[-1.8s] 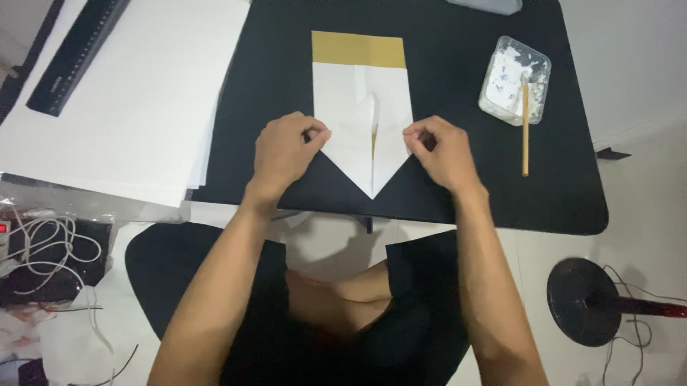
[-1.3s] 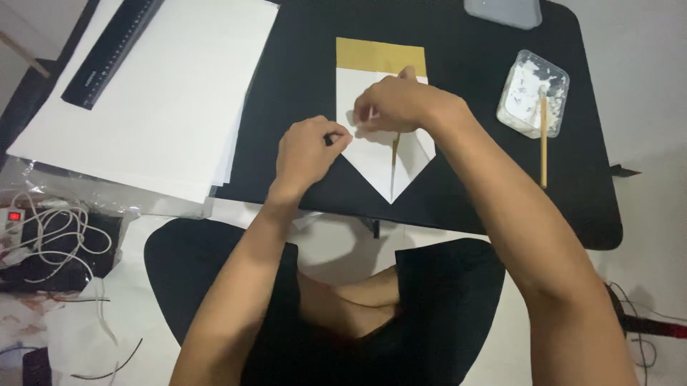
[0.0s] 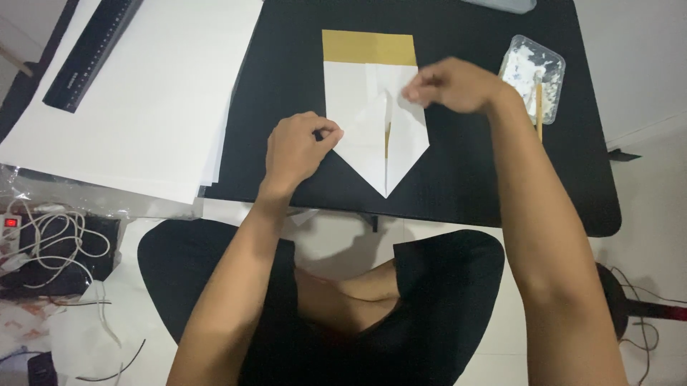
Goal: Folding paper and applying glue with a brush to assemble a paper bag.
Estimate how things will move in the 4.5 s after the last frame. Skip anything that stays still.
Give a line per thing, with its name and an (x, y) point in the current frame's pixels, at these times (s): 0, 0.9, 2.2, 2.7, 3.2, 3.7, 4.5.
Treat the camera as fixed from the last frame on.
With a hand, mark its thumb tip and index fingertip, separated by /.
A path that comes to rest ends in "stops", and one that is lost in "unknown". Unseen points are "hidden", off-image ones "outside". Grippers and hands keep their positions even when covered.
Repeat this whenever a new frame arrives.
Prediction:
left hand: (336, 134)/(336, 135) (335, 135)/(337, 134) (334, 137)/(335, 135) (335, 131)/(336, 130) (357, 115)/(368, 96) (368, 113)/(373, 106) (374, 105)/(379, 103)
right hand: (411, 96)/(406, 94) (407, 119)/(406, 121) (386, 85)/(387, 88) (405, 102)/(399, 100) (406, 117)/(399, 110) (398, 113)/(393, 110) (395, 118)/(389, 106)

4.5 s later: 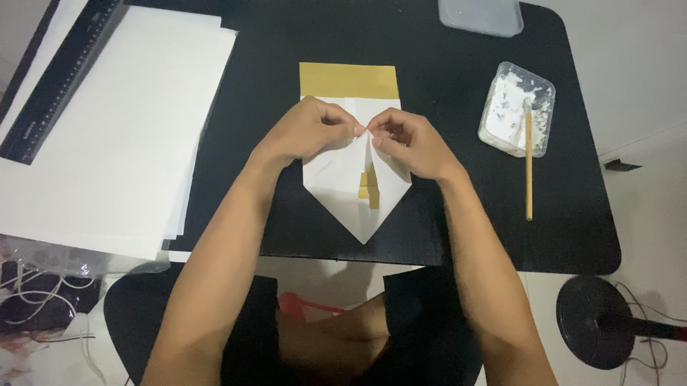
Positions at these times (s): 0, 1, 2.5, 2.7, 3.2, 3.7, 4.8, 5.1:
left hand: (352, 133)/(358, 131) (355, 135)/(359, 131) (333, 141)/(335, 134) (310, 170)/(311, 160) (309, 168)/(311, 164) (309, 167)/(309, 165) (319, 178)/(321, 170) (320, 178)/(321, 169)
right hand: (376, 145)/(370, 132) (365, 139)/(362, 119) (408, 122)/(396, 129) (419, 154)/(405, 154) (411, 187)/(396, 166) (407, 190)/(394, 167) (402, 188)/(395, 167) (390, 190)/(393, 167)

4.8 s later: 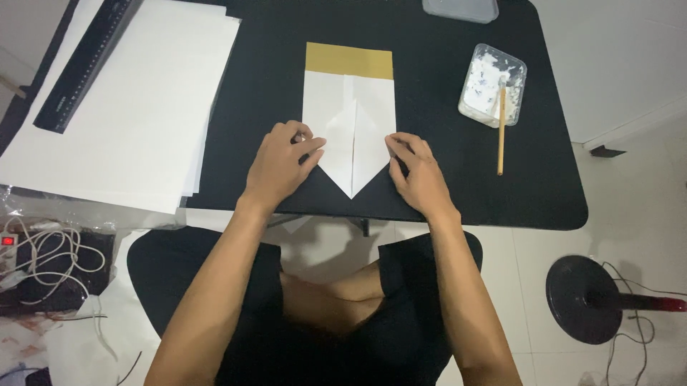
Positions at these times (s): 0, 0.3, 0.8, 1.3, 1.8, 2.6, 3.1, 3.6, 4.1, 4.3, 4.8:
left hand: (319, 153)/(321, 146) (320, 153)/(321, 146) (321, 155)/(323, 145) (319, 152)/(320, 142) (316, 152)/(317, 141) (330, 201)/(339, 201) (311, 166)/(319, 154) (308, 161)/(318, 147) (309, 161)/(315, 150) (311, 163)/(317, 153) (307, 163)/(319, 155)
right hand: (393, 160)/(387, 142) (382, 162)/(385, 143) (382, 163)/(384, 144) (385, 162)/(385, 144) (387, 163)/(385, 144) (384, 163)/(383, 146) (388, 175)/(386, 156) (375, 210)/(361, 199) (360, 140)/(351, 125) (329, 124)/(326, 119) (333, 141)/(334, 136)

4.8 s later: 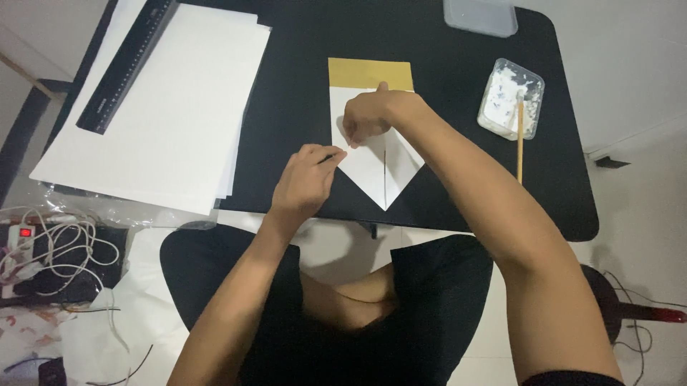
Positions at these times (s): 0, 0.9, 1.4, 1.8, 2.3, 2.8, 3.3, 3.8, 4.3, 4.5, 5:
left hand: (334, 165)/(345, 158) (331, 169)/(343, 153) (331, 165)/(345, 158) (331, 165)/(346, 159) (333, 167)/(346, 159) (350, 141)/(349, 135) (349, 137)/(350, 133) (351, 136)/(351, 131) (353, 134)/(352, 128) stops
right hand: (356, 145)/(356, 140) (381, 119)/(379, 113) (409, 141)/(407, 139) (403, 136)/(403, 138) (400, 116)/(395, 115) (409, 148)/(406, 144) (403, 140)/(401, 137) stops

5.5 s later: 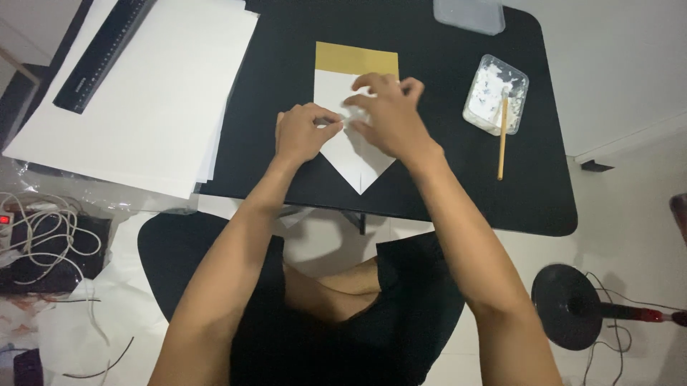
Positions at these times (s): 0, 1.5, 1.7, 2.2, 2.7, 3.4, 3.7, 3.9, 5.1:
left hand: (336, 124)/(338, 120) (336, 123)/(339, 121) (336, 124)/(339, 121) (337, 125)/(340, 121) (338, 126)/(343, 125) (343, 140)/(348, 144) (344, 141)/(349, 146) (346, 141)/(350, 148) (347, 148)/(352, 153)
right hand: (356, 122)/(350, 104) (380, 121)/(379, 115) (376, 116)/(374, 109) (380, 130)/(377, 123) (389, 134)/(383, 128) (389, 149)/(381, 138) (385, 154)/(371, 146) (381, 156)/(365, 151) (389, 149)/(378, 140)

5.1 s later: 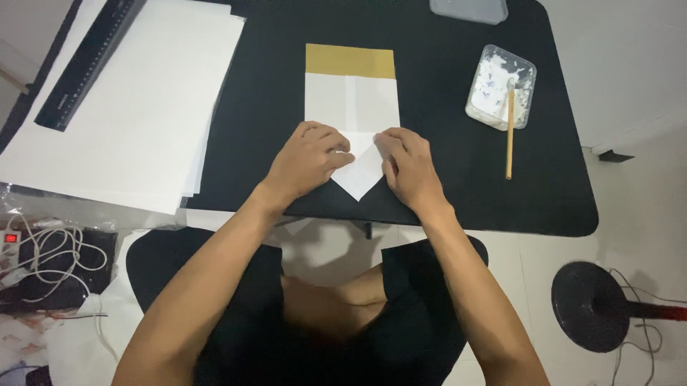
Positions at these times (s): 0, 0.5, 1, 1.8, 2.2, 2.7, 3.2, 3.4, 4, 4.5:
wooden glue brush: (510, 129) (510, 129) (510, 129) (510, 129) (525, 118) (583, 56) (572, 48) (577, 50) (563, 106) (454, 168)
left hand: (342, 156)/(349, 161) (343, 153)/(347, 154) (345, 155)/(351, 159) (331, 141)/(338, 130) (331, 142)/(342, 130) (331, 141)/(341, 128) (331, 141)/(341, 128) (330, 142)/(340, 127) (330, 139)/(337, 126) (334, 135)/(340, 126)
right hand: (387, 156)/(376, 146) (379, 166)/(366, 164) (379, 166)/(364, 161) (549, 147)/(549, 114) (516, 123)/(518, 112) (569, 52)/(569, 57) (542, 52)/(539, 55) (550, 52)/(553, 55) (580, 101)/(563, 103) (463, 171)/(460, 162)

